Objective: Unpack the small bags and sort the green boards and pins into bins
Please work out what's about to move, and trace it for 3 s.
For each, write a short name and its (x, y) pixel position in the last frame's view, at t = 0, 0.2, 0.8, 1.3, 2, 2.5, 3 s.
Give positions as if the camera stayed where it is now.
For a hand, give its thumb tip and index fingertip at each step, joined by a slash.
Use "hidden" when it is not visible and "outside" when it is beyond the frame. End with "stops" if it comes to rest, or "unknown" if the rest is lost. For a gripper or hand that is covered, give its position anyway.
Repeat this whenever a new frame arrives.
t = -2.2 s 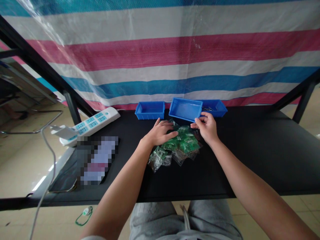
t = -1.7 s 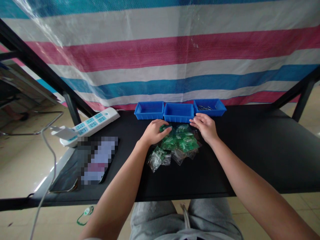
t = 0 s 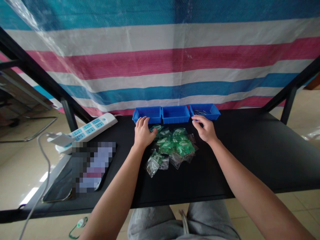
blue plastic bin: (205, 111) (205, 111) (206, 114) (207, 118) (209, 110) (178, 123) (176, 124)
bunch of metal pins: (201, 111) (201, 111) (201, 115) (204, 119) (209, 111) (179, 127) (177, 128)
left hand: (155, 129)/(150, 118) (154, 127)/(149, 119) (161, 129)/(161, 129) (163, 129)/(163, 132) (164, 130)/(163, 132) (160, 126)/(160, 125) (159, 130)/(156, 130)
right hand: (194, 122)/(191, 120) (202, 122)/(206, 111) (203, 122)/(203, 116) (218, 120)/(219, 119) (219, 116)/(220, 118) (190, 126)/(194, 128) (185, 132)/(193, 131)

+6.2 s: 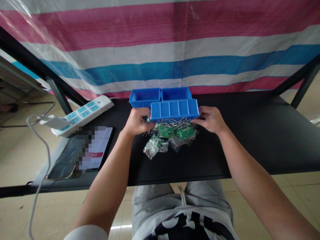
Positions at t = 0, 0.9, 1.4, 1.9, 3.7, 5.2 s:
blue plastic bin: (174, 110) (177, 108) (203, 85) (212, 99) (205, 93) (206, 94)
left hand: (154, 122)/(151, 123) (156, 115)/(154, 116) (153, 109)/(153, 103) (154, 112)/(154, 109) (142, 112)/(134, 99) (135, 107)/(129, 98)
right hand: (190, 123)/(195, 119) (189, 116)/(193, 114) (213, 97)/(215, 100) (224, 101)/(222, 101) (212, 99)/(219, 96) (214, 98)/(225, 90)

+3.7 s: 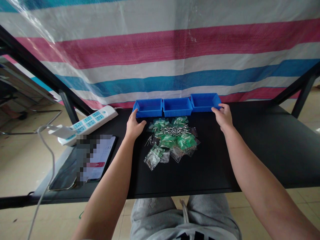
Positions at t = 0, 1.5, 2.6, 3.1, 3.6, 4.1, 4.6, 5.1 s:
left hand: (145, 121)/(137, 109) (139, 117)/(133, 109) (168, 138)/(173, 131) (167, 132)/(169, 127) (173, 143)/(172, 134) (170, 135)/(175, 135) (173, 149)/(176, 128) (173, 138)/(174, 130)
right hand: (213, 108)/(219, 106) (214, 108)/(224, 100) (177, 142)/(173, 129) (182, 130)/(183, 126) (178, 145)/(179, 137) (179, 133)/(178, 133) (178, 151)/(175, 125) (177, 136)/(175, 126)

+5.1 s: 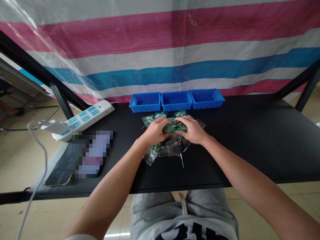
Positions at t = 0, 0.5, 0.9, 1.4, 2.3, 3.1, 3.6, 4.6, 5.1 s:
left hand: (171, 133)/(172, 125) (170, 139)/(172, 127) (172, 138)/(172, 125) (170, 144)/(169, 117) (172, 142)/(172, 123) (152, 179)/(150, 134) (165, 141)/(155, 116) (156, 117)/(153, 119) (158, 114)/(156, 117)
right hand: (176, 131)/(173, 121) (181, 124)/(185, 123) (176, 138)/(175, 120) (177, 139)/(176, 115) (188, 131)/(185, 121) (186, 141)/(184, 110) (181, 164)/(172, 117) (174, 144)/(170, 123) (183, 123)/(182, 119)

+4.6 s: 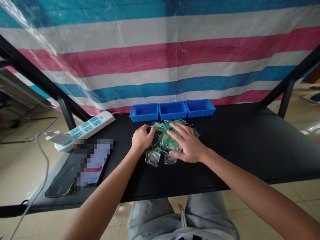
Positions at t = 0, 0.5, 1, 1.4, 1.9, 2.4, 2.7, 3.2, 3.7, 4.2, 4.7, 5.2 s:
small clear bag with green board: hidden hidden (171, 126) (175, 124) (174, 124) (173, 126) (174, 123) (172, 120) (155, 110) (140, 111) (141, 110) (141, 114)
left hand: (155, 125)/(151, 128) (156, 123)/(155, 125) (163, 126)/(163, 128) (173, 129)/(171, 124) (170, 127)/(171, 126) (166, 128)/(170, 132) (170, 128)/(168, 119) (166, 124)/(165, 123) (159, 121)/(157, 114) (149, 121)/(141, 109) (151, 122)/(146, 111) (149, 121)/(140, 111)
right hand: (171, 150)/(167, 130) (179, 130)/(178, 127) (179, 129)/(179, 131) (179, 124)/(181, 128) (179, 125)/(178, 122) (183, 130)/(177, 126) (179, 126)/(179, 129) (181, 123)/(179, 129) (175, 130)/(176, 132) (175, 132)/(175, 132) (177, 129)/(176, 124) (176, 132)/(174, 123)

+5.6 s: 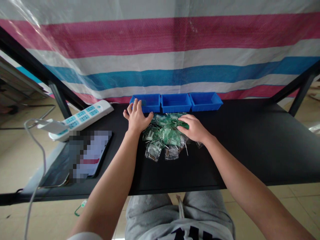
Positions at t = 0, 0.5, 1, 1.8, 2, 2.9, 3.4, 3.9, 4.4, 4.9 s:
small clear bag with green board: hidden hidden hidden (173, 118) (176, 114) (173, 112) (173, 115) (145, 93) (149, 104) (149, 104)
left hand: (152, 113)/(142, 100) (150, 105)/(146, 104) (155, 112)/(154, 112) (169, 122)/(170, 114) (172, 118)/(170, 109) (166, 114)/(168, 119) (168, 115)/(171, 115) (154, 110)/(148, 96) (154, 113)/(145, 100) (154, 113)/(148, 103)
right hand: (178, 127)/(176, 120) (178, 126)/(176, 120) (180, 119)/(178, 116) (178, 118)/(176, 119) (183, 111)/(182, 114) (178, 122)/(175, 115) (178, 115)/(178, 117) (180, 119)/(178, 120) (184, 117)/(182, 118) (186, 118)/(183, 117)

